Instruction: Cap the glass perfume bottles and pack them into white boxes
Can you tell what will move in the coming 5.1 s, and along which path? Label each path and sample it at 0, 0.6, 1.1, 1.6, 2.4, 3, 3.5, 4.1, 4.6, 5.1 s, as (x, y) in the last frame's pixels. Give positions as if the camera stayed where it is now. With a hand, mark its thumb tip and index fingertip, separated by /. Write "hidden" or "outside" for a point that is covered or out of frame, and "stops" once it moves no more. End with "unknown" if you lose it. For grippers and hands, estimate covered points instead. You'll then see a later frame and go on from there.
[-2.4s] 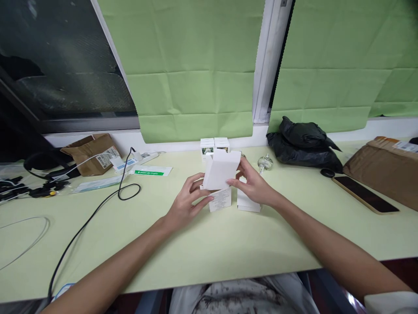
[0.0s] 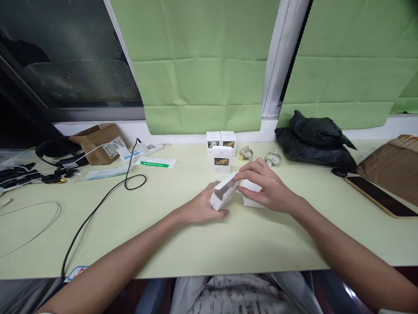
white perfume box with green picture: (221, 195) (218, 195) (221, 199) (220, 198) (214, 182) (194, 170) stops
white cardboard insert: (252, 194) (252, 194) (252, 194) (252, 194) (252, 194) (255, 191) (252, 192) (241, 190) (237, 180) (228, 172)
left hand: (230, 212)/(233, 186) (220, 208)/(229, 190) (223, 208)/(226, 189) (221, 200)/(230, 191) (215, 186)/(209, 177) (197, 170)/(190, 161) (185, 169)/(170, 157) (243, 214)/(231, 175) (231, 193)/(227, 172) (224, 183)/(217, 167)
right hand: (241, 189)/(232, 183) (236, 200)/(227, 201) (241, 203)/(227, 212) (234, 204)/(223, 204) (236, 184)/(231, 173) (246, 181)/(251, 171) (245, 185)/(251, 176) (243, 172)/(247, 173) (249, 164)/(245, 166) (240, 180)/(235, 166)

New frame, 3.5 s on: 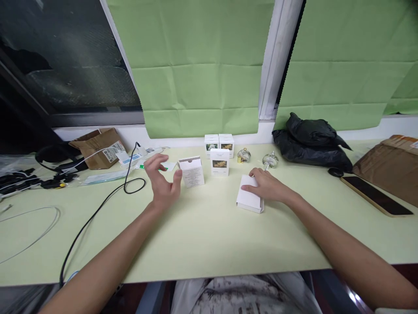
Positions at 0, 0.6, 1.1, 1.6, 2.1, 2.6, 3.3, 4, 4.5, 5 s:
white cardboard insert: (250, 194) (239, 192) (234, 182) (225, 175) (230, 171) (236, 166) (258, 155) (241, 164) (242, 167) (242, 168)
white perfume box with brown picture: (219, 162) (219, 162) (219, 162) (219, 162) (219, 162) (219, 162) (225, 159) (234, 187) (228, 187) (224, 183)
left hand: (183, 172)/(168, 160) (241, 216)/(229, 178) (229, 195)/(225, 174) (222, 186)/(215, 169) (219, 184)/(219, 167) (219, 178)/(217, 163) (229, 163)/(223, 148) (226, 189)/(226, 174) (224, 186)/(229, 180) (215, 181)/(220, 176)
right hand: (243, 187)/(249, 178) (240, 174)/(244, 175) (246, 166)/(243, 168) (237, 182)/(233, 168) (238, 178)/(233, 172) (244, 169)/(243, 167) (261, 160)/(265, 158) (250, 168)/(245, 165) stops

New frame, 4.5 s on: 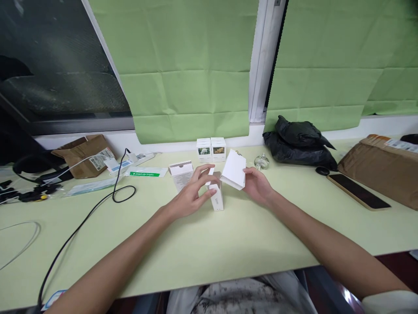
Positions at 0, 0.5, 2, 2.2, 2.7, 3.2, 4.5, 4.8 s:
white cardboard insert: (234, 170) (234, 171) (235, 161) (234, 164) (232, 169) (231, 169) (224, 173) (225, 173)
white perfume box with brown picture: (216, 192) (214, 188) (219, 202) stops
left hand: (215, 190)/(221, 184) (207, 185)/(212, 180) (216, 192)/(211, 184) (215, 194)/(212, 185) (215, 195)/(213, 177) (217, 197)/(211, 186) (216, 197)/(207, 184) (216, 197)/(206, 184)
right hand: (243, 170)/(235, 168) (243, 172)/(235, 167) (243, 167)/(240, 153) (243, 169)/(239, 154) (242, 174)/(236, 159) (241, 173)/(237, 154) (236, 181)/(231, 160) (234, 182)/(229, 163)

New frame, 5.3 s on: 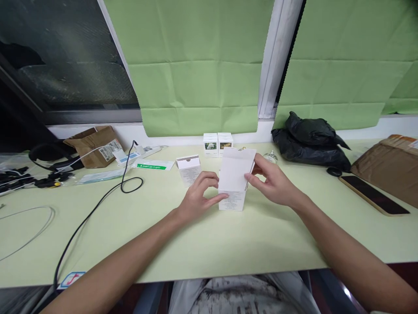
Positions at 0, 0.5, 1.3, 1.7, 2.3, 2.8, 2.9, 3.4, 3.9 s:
white cardboard insert: (236, 170) (237, 170) (238, 182) (239, 191) hidden hidden hidden hidden hidden
white perfume box with brown picture: (231, 200) (232, 199) (234, 198) (231, 199) (224, 193) (224, 192) (223, 193) (226, 197) (226, 196)
left hand: (224, 196)/(219, 187) (224, 196)/(222, 189) (232, 210)/(221, 178) (234, 218)/(242, 194) (225, 214)/(229, 185) (223, 203)/(226, 186) (223, 204)/(226, 186) (227, 213)/(229, 188) (228, 206)/(231, 189)
right hand: (246, 174)/(237, 158) (244, 178)/(239, 162) (246, 181)/(239, 175) (250, 191)/(240, 183) (243, 203)/(235, 199) (255, 199)/(239, 210) (255, 200)/(241, 212) (244, 209)/(233, 218) (236, 207)/(233, 216)

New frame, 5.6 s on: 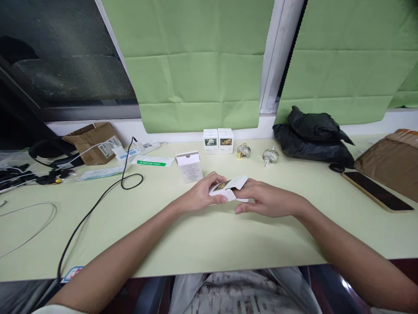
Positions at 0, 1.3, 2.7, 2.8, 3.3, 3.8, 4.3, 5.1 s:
white perfume box with brown picture: (226, 189) (228, 194) (227, 185) (228, 185) (230, 187) (229, 180) (230, 183) (225, 189)
left hand: (229, 200)/(228, 186) (230, 209)/(228, 195) (214, 185)/(222, 176) (215, 186)/(223, 176) (218, 191)/(226, 180) (213, 169)/(226, 175) (216, 172)/(230, 177) (214, 178)/(223, 181)
right hand: (236, 212)/(236, 211) (240, 188)/(237, 192) (250, 176)/(243, 180) (250, 177)/(244, 182) (254, 179)/(251, 183) (251, 174)/(243, 175) (252, 177)/(244, 176) (238, 186)/(243, 188)

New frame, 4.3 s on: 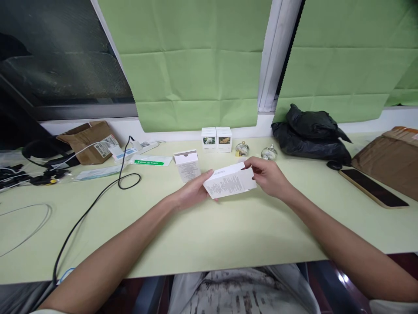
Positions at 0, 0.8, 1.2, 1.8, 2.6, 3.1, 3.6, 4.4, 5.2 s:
white perfume box with brown picture: (229, 181) (224, 187) (228, 183) (229, 177) (228, 176) (228, 173) (227, 177) stops
left hand: (215, 171)/(228, 176) (212, 177)/(221, 180) (212, 170)/(228, 177) (220, 181)/(218, 173) (221, 179)/(216, 171) (221, 184)/(215, 175) (225, 188)/(218, 173) (219, 182)/(217, 177) (215, 180)/(220, 175)
right hand: (250, 176)/(243, 174) (236, 185)/(241, 187) (242, 178)/(250, 179) (241, 177)/(246, 177) (242, 171)/(241, 172) (244, 169)/(247, 159) (239, 178)/(236, 165) (240, 179)/(233, 178) (240, 178)/(233, 176)

